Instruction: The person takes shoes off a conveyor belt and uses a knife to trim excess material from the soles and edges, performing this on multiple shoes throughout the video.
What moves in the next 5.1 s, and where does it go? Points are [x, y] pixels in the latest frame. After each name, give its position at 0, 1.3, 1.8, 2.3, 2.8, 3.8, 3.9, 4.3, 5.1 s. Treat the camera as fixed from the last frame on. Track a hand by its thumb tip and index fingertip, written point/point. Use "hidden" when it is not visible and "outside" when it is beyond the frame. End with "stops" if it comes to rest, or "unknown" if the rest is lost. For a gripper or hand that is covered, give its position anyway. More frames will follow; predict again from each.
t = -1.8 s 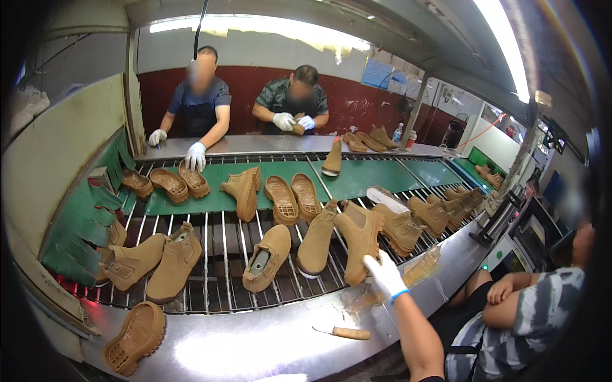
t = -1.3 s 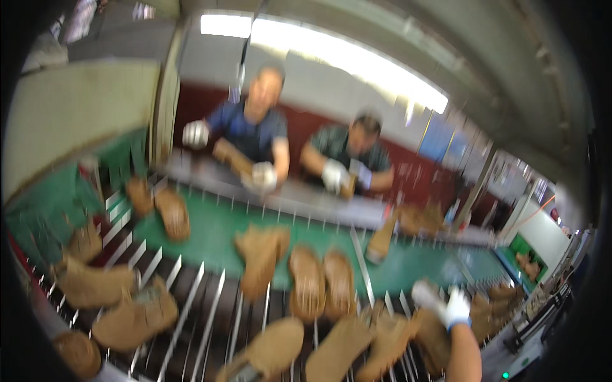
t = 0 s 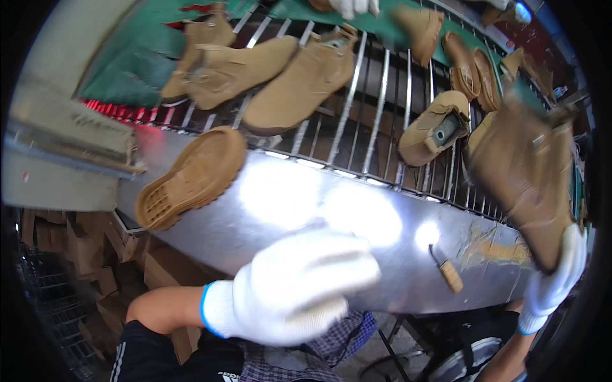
tan suede boot upper: [521, 177] [325, 287] [339, 342] [299, 336] [293, 345] [284, 354] [283, 354] [286, 350] [252, 284]
brown rubber sole: [190, 178] [191, 193] [290, 329] [285, 318] [287, 314] [282, 323] [282, 323] [283, 314] [257, 237]
wooden-handled knife: [446, 269] [446, 269] [446, 269] [446, 269] [446, 269] [446, 269] [446, 269] [446, 269] [414, 254]
left hand: [338, 302]/[366, 268] [237, 170]/[223, 133] [289, 333]/[327, 306] [303, 301]/[322, 304] [307, 296]/[327, 299] [308, 322]/[331, 317] [309, 323]/[330, 318] [316, 316]/[334, 315] [254, 222]/[278, 231]
right hand: [558, 253]/[571, 233] [346, 300]/[323, 292] [369, 351]/[335, 325] [314, 343]/[300, 329] [310, 354]/[296, 338] [302, 352]/[286, 342] [302, 352]/[286, 343] [302, 348]/[286, 341] [408, 267]/[419, 259]

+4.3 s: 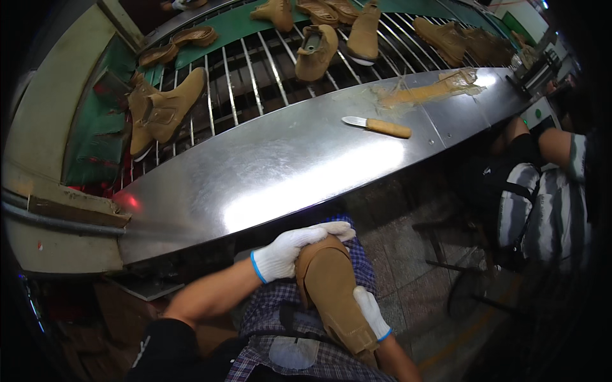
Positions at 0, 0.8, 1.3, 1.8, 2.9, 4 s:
tan suede boot upper: [338, 298] [259, 252] [246, 255] [242, 233] [267, 264] [174, 187]
brown rubber sole: [311, 267] [237, 203] [232, 201] [237, 199] [246, 200] [191, 159]
wooden-handled knife: [379, 126] [338, 130] [250, 247] [148, 266] [221, 166] [221, 166]
left hand: [321, 227]/[343, 226] [226, 186]/[250, 187] [231, 224]/[240, 186] [235, 217]/[246, 186] [226, 209]/[241, 188] [182, 226]/[157, 186]
right hand: [353, 289]/[337, 296] [355, 136]/[357, 124] [282, 256]/[280, 261] [218, 290]/[224, 258] [248, 202]/[255, 179] [192, 213]/[183, 102]

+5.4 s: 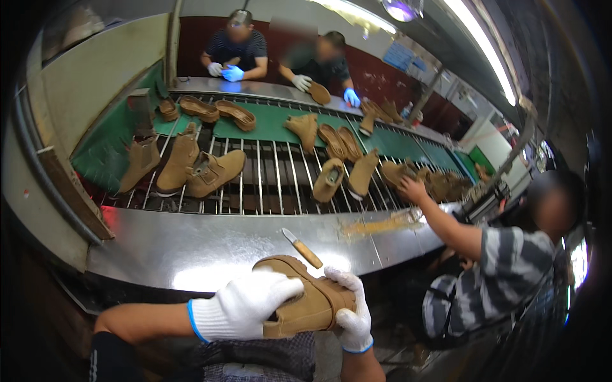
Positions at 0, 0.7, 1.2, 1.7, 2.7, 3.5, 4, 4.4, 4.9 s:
tan suede boot upper: [304, 301] [282, 320] [270, 323] [273, 321] [198, 225] [181, 265] [183, 265] [187, 260] [190, 261]
brown rubber sole: [316, 282] [303, 312] [293, 321] [294, 318] [222, 218] [189, 246] [189, 243] [192, 242] [200, 241]
wooden-handled knife: [302, 248] [302, 248] [302, 248] [302, 248] [288, 245] [142, 259] [179, 248] [180, 267] [195, 240]
left hand: [289, 324]/[300, 291] [287, 364]/[305, 352] [264, 378]/[282, 369] [272, 374]/[290, 365] [182, 229]/[175, 210] [176, 274]/[158, 231] [174, 274]/[167, 253] [182, 270]/[173, 235] [185, 273]/[175, 240]
right hand: [339, 312]/[336, 275] [312, 353]/[323, 336] [298, 320]/[297, 310] [282, 297]/[292, 297] [300, 261]/[303, 251] [192, 278]/[203, 274] [220, 266]/[232, 261] [218, 285]/[231, 277] [224, 259]/[241, 252]

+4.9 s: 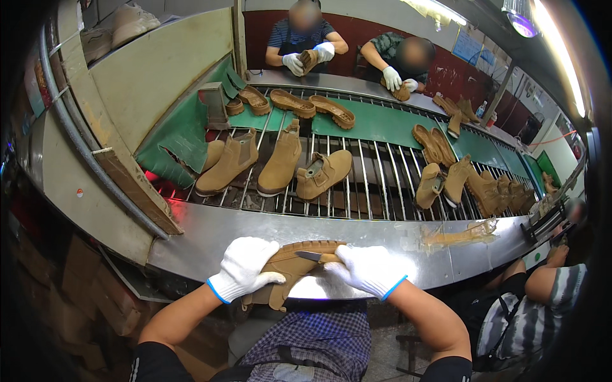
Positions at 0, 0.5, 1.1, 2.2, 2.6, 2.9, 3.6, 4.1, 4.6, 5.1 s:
tan suede boot upper: [292, 269] [289, 265] [270, 233] [322, 228] [320, 225] [325, 230] [338, 293] [399, 177] stops
brown rubber sole: [306, 248] [300, 244] [281, 218] [337, 229] [344, 218] [349, 217] [331, 275] [390, 183] stops
wooden-handled knife: [322, 257] [354, 259] [381, 255] stops
left hand: [284, 281]/[276, 246] [280, 281]/[272, 246] [246, 243]/[227, 226] [331, 236]/[315, 195] [318, 231]/[314, 188] [318, 248]/[316, 203] [309, 374]/[372, 367] [403, 302]/[431, 307] [426, 153]/[423, 145] [437, 156]/[434, 154]
right hand: [331, 268]/[348, 261] [359, 265]/[365, 261] [305, 269]/[318, 237] [336, 186]/[339, 170] [353, 207]/[353, 178] [356, 225]/[360, 179] [386, 331]/[364, 324] [413, 190]/[421, 180] [457, 164]/[462, 154] [447, 158]/[449, 158]

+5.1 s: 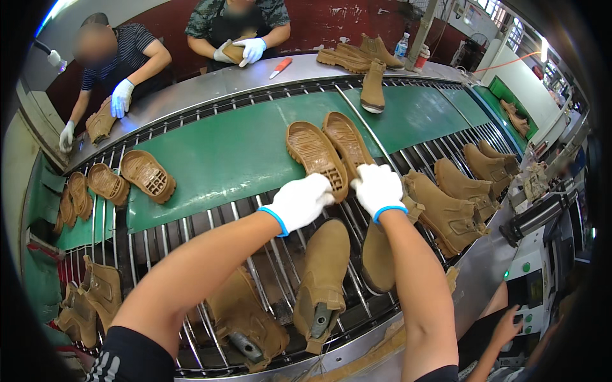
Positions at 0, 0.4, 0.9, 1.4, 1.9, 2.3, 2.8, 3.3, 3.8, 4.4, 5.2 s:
brown rubber sole: [317, 159] [152, 194] [95, 376] [99, 380] stops
brown rubber sole: [350, 148] [296, 185] outside stops
tan suede boot upper: [381, 253] [381, 253] [381, 253] [381, 253] [381, 253] [381, 253] [381, 253] [398, 237] outside outside outside
tan suede boot upper: [322, 282] [322, 282] [322, 282] [322, 282] [327, 269] [332, 262] [331, 270] [331, 270] [331, 270] [340, 254] outside
left hand: [331, 199]/[325, 190] [89, 251]/[103, 221] unknown
right hand: [358, 178]/[364, 175] [307, 237]/[313, 214] outside [328, 338]/[342, 327] [300, 282]/[351, 261] [306, 279]/[356, 254] [388, 238]/[415, 220] [402, 213]/[410, 201] outside/[403, 379] [337, 271]/[376, 251] outside

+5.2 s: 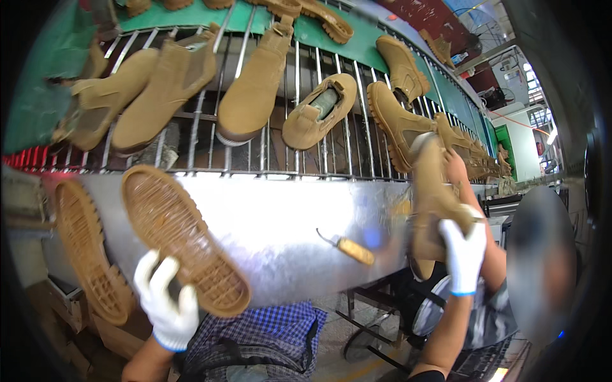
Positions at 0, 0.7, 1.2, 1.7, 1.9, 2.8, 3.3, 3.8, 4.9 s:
brown rubber sole: [184, 239] [184, 239] [184, 239] [191, 193] [207, 223] [264, 313] [267, 325] [266, 328] [250, 277]
tan suede boot upper: [438, 196] [436, 221] [308, 320] [277, 294] [293, 312] [278, 350] [273, 357] [278, 364] [262, 332]
left hand: [185, 290]/[168, 263] [200, 322]/[188, 310] [310, 329]/[319, 296] [154, 160]/[139, 150] [169, 178]/[185, 148] [290, 305]/[302, 305] [308, 324]/[315, 314] [306, 329]/[313, 321] [250, 294]/[276, 283]
right hand: [451, 223]/[463, 206] [443, 214]/[446, 204] [337, 356]/[355, 306] [298, 294]/[273, 283] [325, 314]/[281, 298] [298, 353]/[274, 340] [296, 356]/[273, 347] [295, 356]/[272, 346] [280, 327]/[268, 331]

